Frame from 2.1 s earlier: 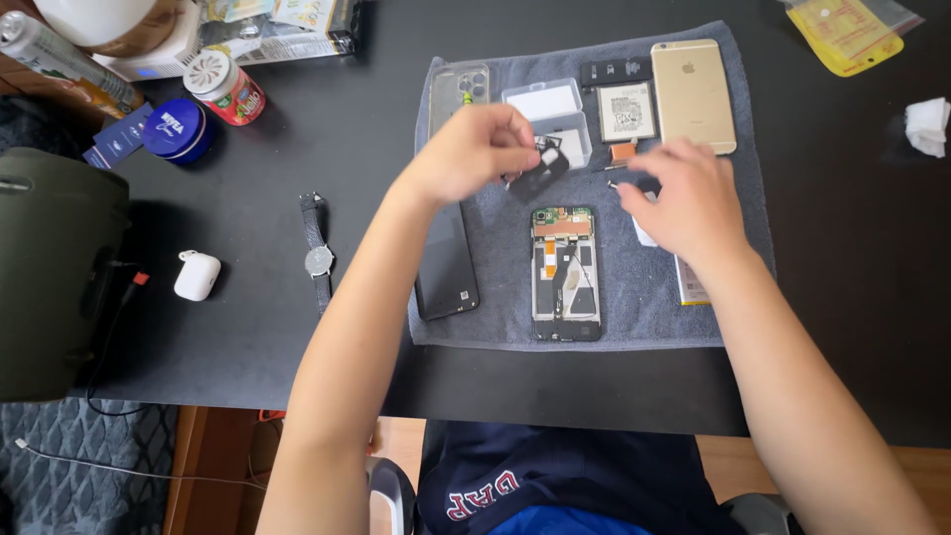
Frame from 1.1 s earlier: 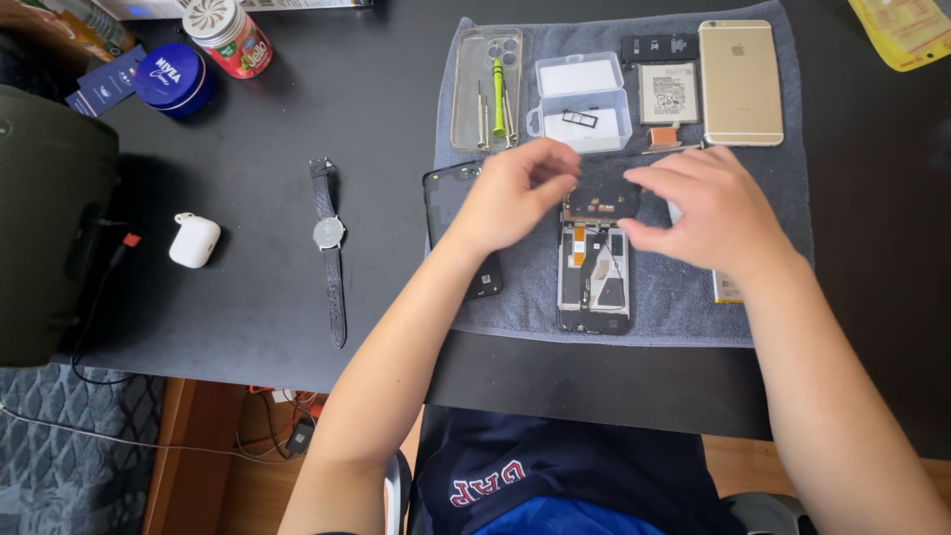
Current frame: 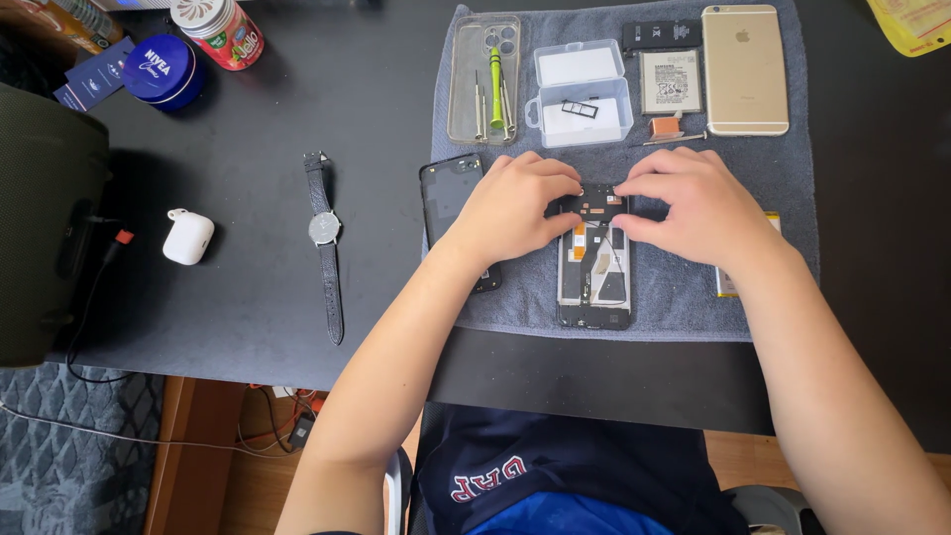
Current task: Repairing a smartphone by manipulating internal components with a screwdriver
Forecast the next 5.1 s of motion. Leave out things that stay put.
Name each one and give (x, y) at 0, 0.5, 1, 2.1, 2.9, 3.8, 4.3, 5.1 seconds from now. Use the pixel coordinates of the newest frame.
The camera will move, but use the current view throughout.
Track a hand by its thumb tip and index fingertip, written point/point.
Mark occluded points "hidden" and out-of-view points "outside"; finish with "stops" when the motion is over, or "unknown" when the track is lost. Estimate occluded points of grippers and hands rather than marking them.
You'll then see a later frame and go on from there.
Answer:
black plastic motherboard cover: (596, 202) (599, 205) (598, 205) (605, 202) (619, 206) stops
black SIM card tray: (580, 108) (580, 108) (580, 108) (580, 108) (580, 108) (580, 108) (580, 108) (598, 102)
left hand: (573, 220)/(578, 197) (573, 221)/(589, 198) (575, 223)/(590, 200) (578, 218)/(587, 200) (554, 104)/(566, 117) (555, 98)/(568, 110) (560, 88)/(571, 101) (580, 94)/(593, 81)
right hand: (622, 220)/(621, 197) (621, 221)/(618, 202) (619, 222)/(621, 200) (741, 116)/(740, 108) (747, 118)/(743, 113) (743, 119)/(740, 115) (744, 120)/(741, 116) (735, 124)/(732, 117)

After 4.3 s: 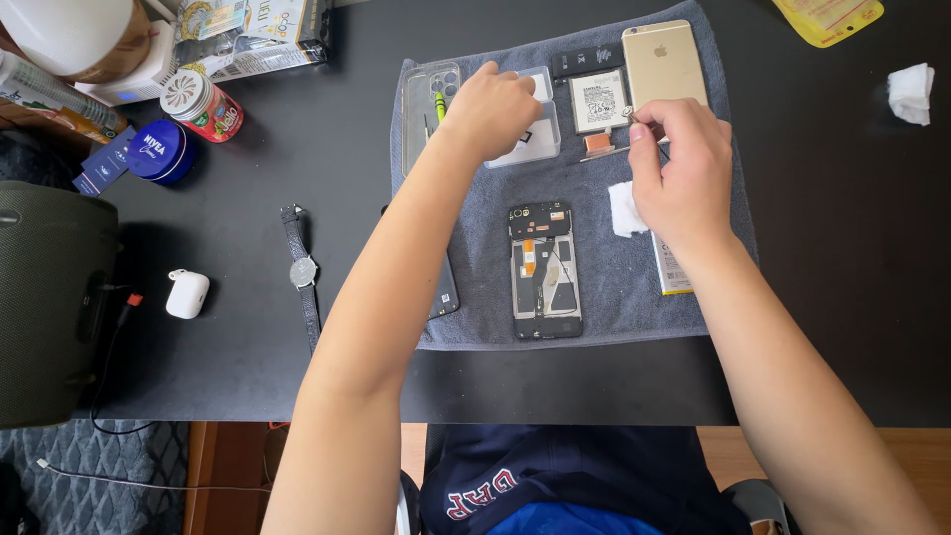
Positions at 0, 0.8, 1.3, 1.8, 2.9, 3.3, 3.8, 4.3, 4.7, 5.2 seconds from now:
small silver screwdriver: (632, 119) (630, 125) (622, 126) (619, 129) (562, 182) (564, 190) (562, 189) (566, 187) (566, 188) (524, 183)
left hand: (500, 117)/(513, 127) (516, 121)/(525, 108) (514, 122)/(516, 121) (517, 130)/(532, 124) (521, 226)/(529, 208) (526, 230)/(534, 233) (531, 229)/(537, 229) (531, 225)/(532, 228) (530, 226)/(534, 229) (518, 217)/(521, 199)
right hand: (642, 130)/(638, 126) (636, 134)/(632, 128) (632, 136)/(628, 133) (628, 135)/(625, 135) (561, 178)/(562, 156) (576, 165)/(590, 159) (576, 166)/(583, 157) (585, 158)/(598, 155) (584, 163)/(595, 157) (532, 162)/(536, 156)

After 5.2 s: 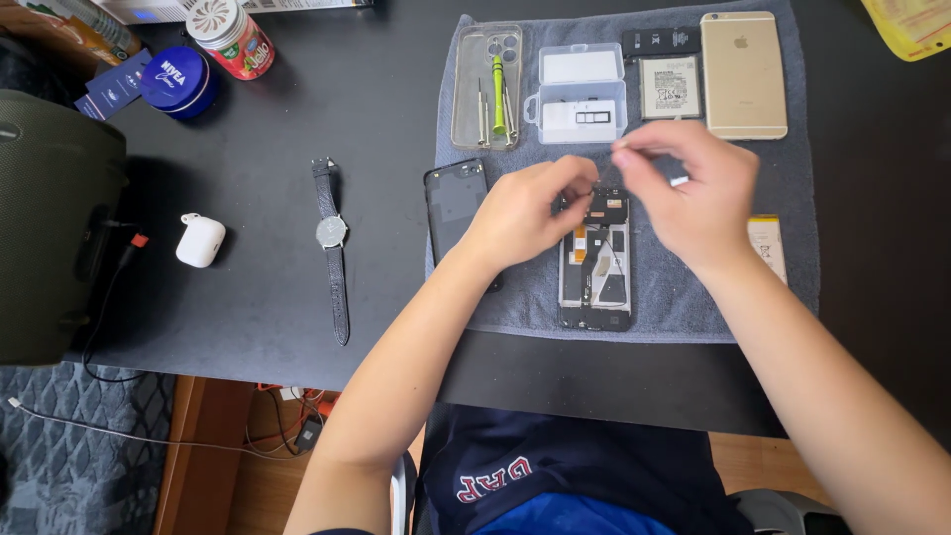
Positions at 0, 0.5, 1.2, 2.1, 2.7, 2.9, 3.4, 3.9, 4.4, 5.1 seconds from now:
small silver screwdriver: (608, 166) (576, 157) (577, 158) (580, 157) (579, 155) (578, 155) (575, 163) stops
left hand: (584, 203)/(594, 184) (565, 185)/(571, 159) (567, 186)/(568, 174) (563, 190)/(575, 162) (563, 179)/(568, 169) (564, 181)/(567, 169) (537, 181)/(552, 174) (546, 193)/(551, 194) stops
right hand: (620, 144)/(629, 138) (583, 136)/(582, 132) (585, 142)/(583, 140) (588, 139)/(591, 134) (588, 137)/(591, 132) (585, 139)/(589, 137) (585, 144)/(587, 142) stops

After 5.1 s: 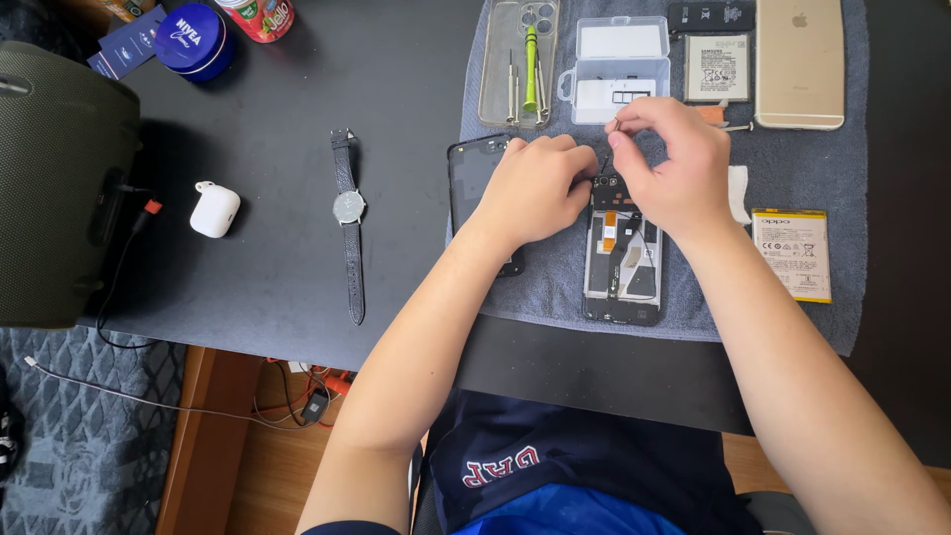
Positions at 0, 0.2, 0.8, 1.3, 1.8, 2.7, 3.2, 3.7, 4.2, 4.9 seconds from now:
small silver screwdriver: (609, 150) (609, 151) (610, 150) (608, 150) (608, 150) (770, 96) (755, 133) (757, 137) (735, 128) (731, 133)
left hand: (579, 181)/(583, 183) (579, 183)/(584, 182) (578, 181)/(584, 182) (578, 181)/(582, 182) (579, 179)/(583, 181) (579, 170)/(587, 172) (571, 78)/(596, 75) (574, 83)/(590, 93) (642, 116)/(642, 123) (659, 173)/(662, 156)
right hand: (621, 130)/(619, 123) (617, 132)/(625, 123) (623, 133)/(621, 126) (622, 130)/(620, 123) (619, 132)/(620, 125) (762, 86)/(801, 69) (758, 126)/(788, 116) (763, 125)/(789, 111) (752, 125)/(779, 113) (743, 121)/(788, 113)

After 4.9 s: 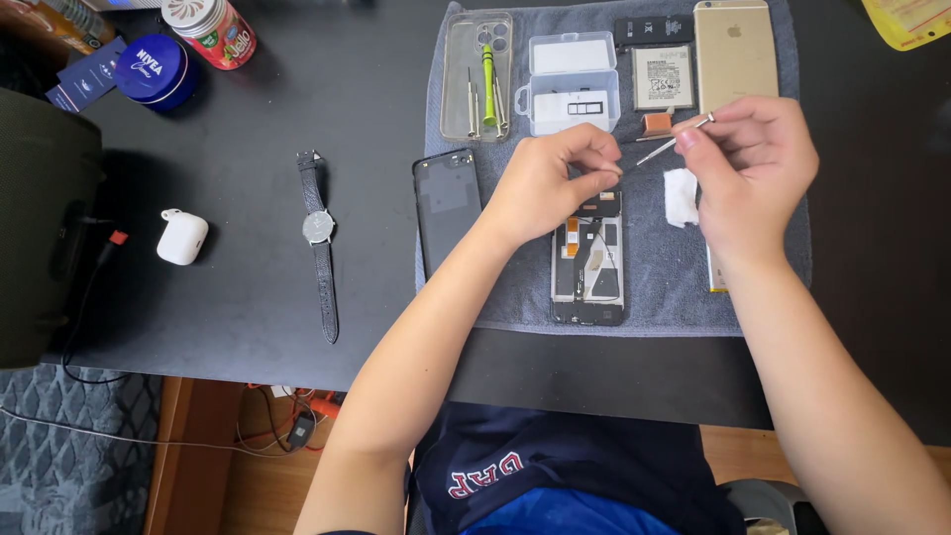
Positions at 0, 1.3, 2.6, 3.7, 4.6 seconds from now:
small silver screwdriver: (673, 140) (679, 137) (637, 151) (632, 157) (632, 158)
left hand: (612, 179)/(612, 163) (627, 175)/(626, 162) (616, 178)/(623, 170) (540, 173)/(555, 178) (542, 175)/(555, 178)
right hand: (683, 128)/(721, 119) (709, 114)/(741, 115) (648, 139)/(657, 131) (638, 146)/(653, 133) (639, 149)/(650, 131)

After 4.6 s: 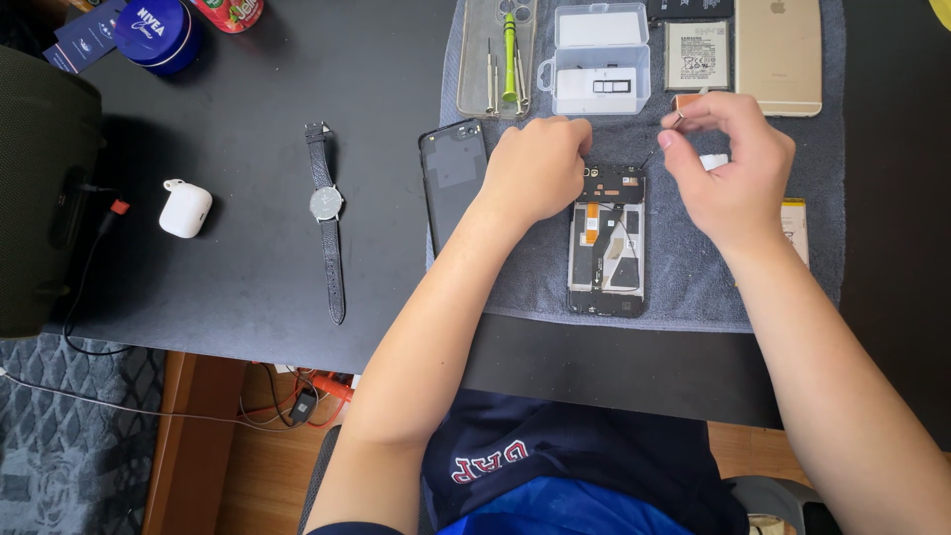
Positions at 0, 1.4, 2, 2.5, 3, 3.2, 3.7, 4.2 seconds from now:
small silver screwdriver: (661, 140) (660, 140) (660, 141) (680, 138) (687, 139) (693, 139) stops
left hand: (561, 156)/(575, 160) (558, 156)/(576, 160) (560, 155)/(575, 161) (561, 151)/(572, 158) (587, 61)/(583, 73) (585, 60)/(578, 72) (574, 68)/(586, 75) (569, 67)/(581, 67)
right hand: (669, 130)/(683, 112) (668, 129)/(685, 115) (670, 129)/(688, 114) (682, 121)/(713, 99) (690, 129)/(710, 113) (698, 125)/(719, 108) stops

